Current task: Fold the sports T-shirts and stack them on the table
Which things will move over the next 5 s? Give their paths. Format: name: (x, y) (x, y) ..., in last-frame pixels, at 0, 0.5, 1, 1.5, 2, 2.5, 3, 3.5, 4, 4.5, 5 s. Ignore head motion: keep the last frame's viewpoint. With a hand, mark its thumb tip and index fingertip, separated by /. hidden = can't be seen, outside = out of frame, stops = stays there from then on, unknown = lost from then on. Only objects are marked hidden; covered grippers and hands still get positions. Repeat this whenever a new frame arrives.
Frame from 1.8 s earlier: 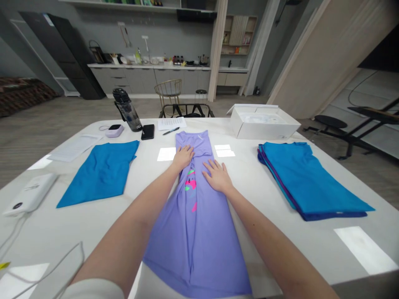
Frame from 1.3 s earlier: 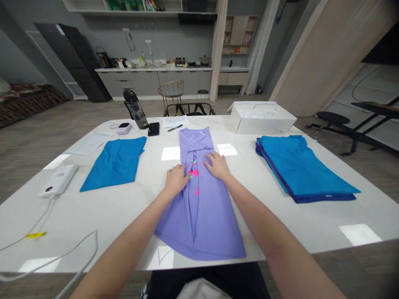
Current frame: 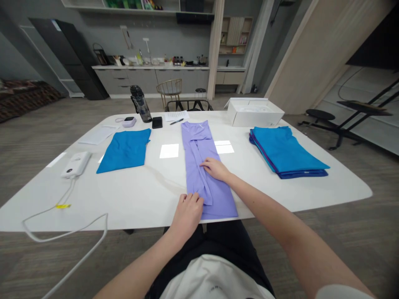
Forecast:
left hand: (200, 203)/(202, 205) (196, 207)/(205, 203) (201, 207)/(196, 194) (188, 212)/(193, 208) (199, 193)/(201, 186) (206, 187)/(211, 176) (208, 152)/(203, 146) (205, 146)/(201, 140) (208, 154)/(207, 147) (208, 193)/(214, 180) (185, 205)/(199, 206)
right hand: (205, 166)/(200, 165) (205, 174)/(198, 176) (208, 190)/(201, 187) (213, 198)/(209, 196) (209, 200)/(208, 195) (212, 206)/(214, 205) (210, 207)/(214, 204) (210, 207)/(213, 203) (211, 199)/(205, 190) (216, 207)/(209, 203) (234, 201)/(230, 203)

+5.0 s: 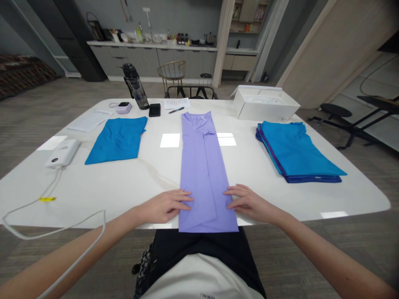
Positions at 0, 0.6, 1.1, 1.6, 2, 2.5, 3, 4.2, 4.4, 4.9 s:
lavender T-shirt: (203, 158) (202, 146) (201, 140) (199, 124) (198, 132) (198, 130) (199, 126) (199, 131) stops
left hand: (178, 209)/(193, 212) (191, 141)/(192, 142) (191, 130)/(191, 130) (187, 103)/(186, 101) (196, 119)/(193, 116) (197, 120)/(193, 115) (201, 129)/(204, 127) (197, 152)/(195, 143) (194, 154)/(192, 145) (185, 150)/(183, 147)
right hand: (234, 207)/(228, 209) (219, 142)/(218, 147) (215, 135)/(217, 139) (210, 104)/(211, 106) (197, 118)/(198, 115) (199, 125)/(199, 121) (202, 133)/(203, 127) (208, 154)/(211, 145) (208, 154)/(210, 146) (217, 147)/(221, 149)

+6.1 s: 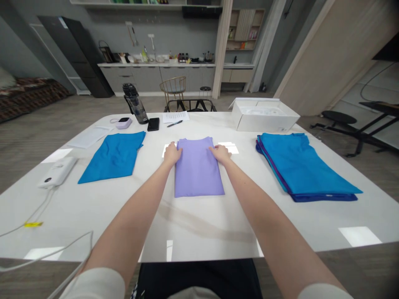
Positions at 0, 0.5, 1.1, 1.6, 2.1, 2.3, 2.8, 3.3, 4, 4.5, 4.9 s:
lavender T-shirt: (198, 166) (198, 167) (198, 165) (215, 172) (350, 206) (374, 203) (356, 159) (299, 169) (299, 165) stops
left hand: (181, 148)/(175, 142) (184, 142)/(180, 145) (180, 140)/(180, 139) (202, 137)/(204, 136) (325, 154)/(316, 152) (329, 153)/(325, 153) (319, 122)/(316, 124) (277, 150)/(275, 141) (214, 161)/(216, 154) (143, 151)/(145, 146) (131, 144)/(133, 147)
right hand: (209, 147)/(214, 148) (209, 141)/(211, 143) (214, 143)/(212, 141) (246, 148)/(244, 144) outside outside outside (300, 145)/(297, 142) (221, 155)/(219, 155) (160, 156)/(159, 158) (156, 155)/(158, 155)

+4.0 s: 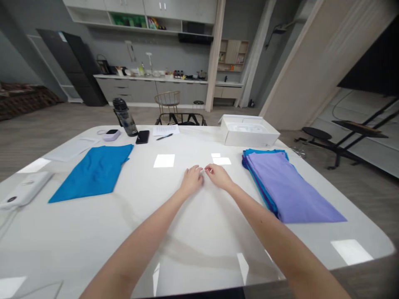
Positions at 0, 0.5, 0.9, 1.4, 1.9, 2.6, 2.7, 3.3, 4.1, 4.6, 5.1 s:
bright blue T-shirt with white logos: (95, 170) (95, 170) (91, 169) (108, 167) (169, 183) (190, 199) (189, 198) (191, 193) (189, 192) (182, 188) (176, 189)
left hand: (200, 176)/(203, 170) (128, 166)/(131, 161) (116, 158)/(117, 161) (144, 163)/(147, 166) (178, 170)/(181, 173) (201, 171)/(201, 161) (196, 168)/(197, 163) (187, 158)/(187, 159) (191, 167)/(190, 162) (169, 145)/(171, 148) (120, 150)/(119, 146)
right hand: (207, 170)/(205, 170) (145, 172)/(145, 173) (141, 170)/(143, 170) (162, 161)/(161, 163) (190, 186)/(185, 182) (194, 219)/(196, 219) (195, 207)/(198, 208) (200, 168)/(204, 164) (197, 167)/(197, 166) (190, 163)/(191, 159) (185, 196)/(190, 194)

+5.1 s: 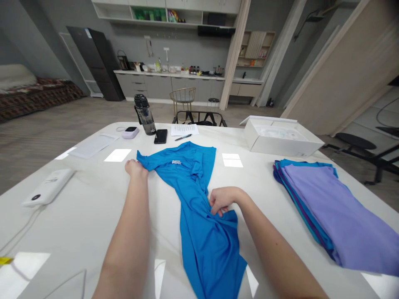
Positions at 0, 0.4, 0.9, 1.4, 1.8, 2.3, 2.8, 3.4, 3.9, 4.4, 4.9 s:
bright blue T-shirt with white logos: (201, 203) (200, 203) (200, 201) (202, 201) (203, 200) (213, 196) (215, 192) (214, 191) (214, 187) (216, 185) (215, 184)
left hand: (141, 152)/(139, 147) (183, 164)/(181, 158) (185, 166)/(180, 159) (186, 165)/(180, 159) (187, 165)/(180, 158) (182, 161)/(175, 157) (167, 157)/(164, 153) (185, 157)/(179, 151) (185, 153)/(180, 147) (211, 178)/(210, 168) (210, 179)/(210, 170)
right hand: (213, 215)/(218, 213) (197, 170)/(201, 168) (230, 157)/(230, 158) (211, 165)/(211, 160) (224, 165)/(231, 161) (244, 160)/(255, 161) (248, 160)/(258, 161) (227, 158)/(232, 156) unknown

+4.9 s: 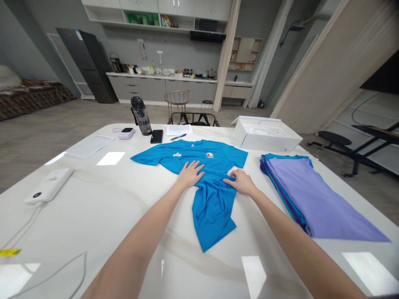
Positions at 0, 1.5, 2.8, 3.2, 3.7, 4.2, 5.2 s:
bright blue T-shirt with white logos: (209, 177) (192, 202) (195, 194) (197, 198) (196, 191) (195, 188) (198, 193)
left hand: (204, 173)/(204, 166) (161, 245)/(156, 242) (165, 199)/(156, 186) (184, 165)/(180, 158) (184, 152)/(181, 147) (184, 145)/(181, 142) (195, 194)/(193, 181)
right hand: (225, 178)/(230, 179) (249, 242)/(251, 241) (230, 207)/(234, 192) (213, 167)/(215, 160) (207, 152)/(210, 147) (206, 146)/(210, 142) (209, 191)/(211, 178)

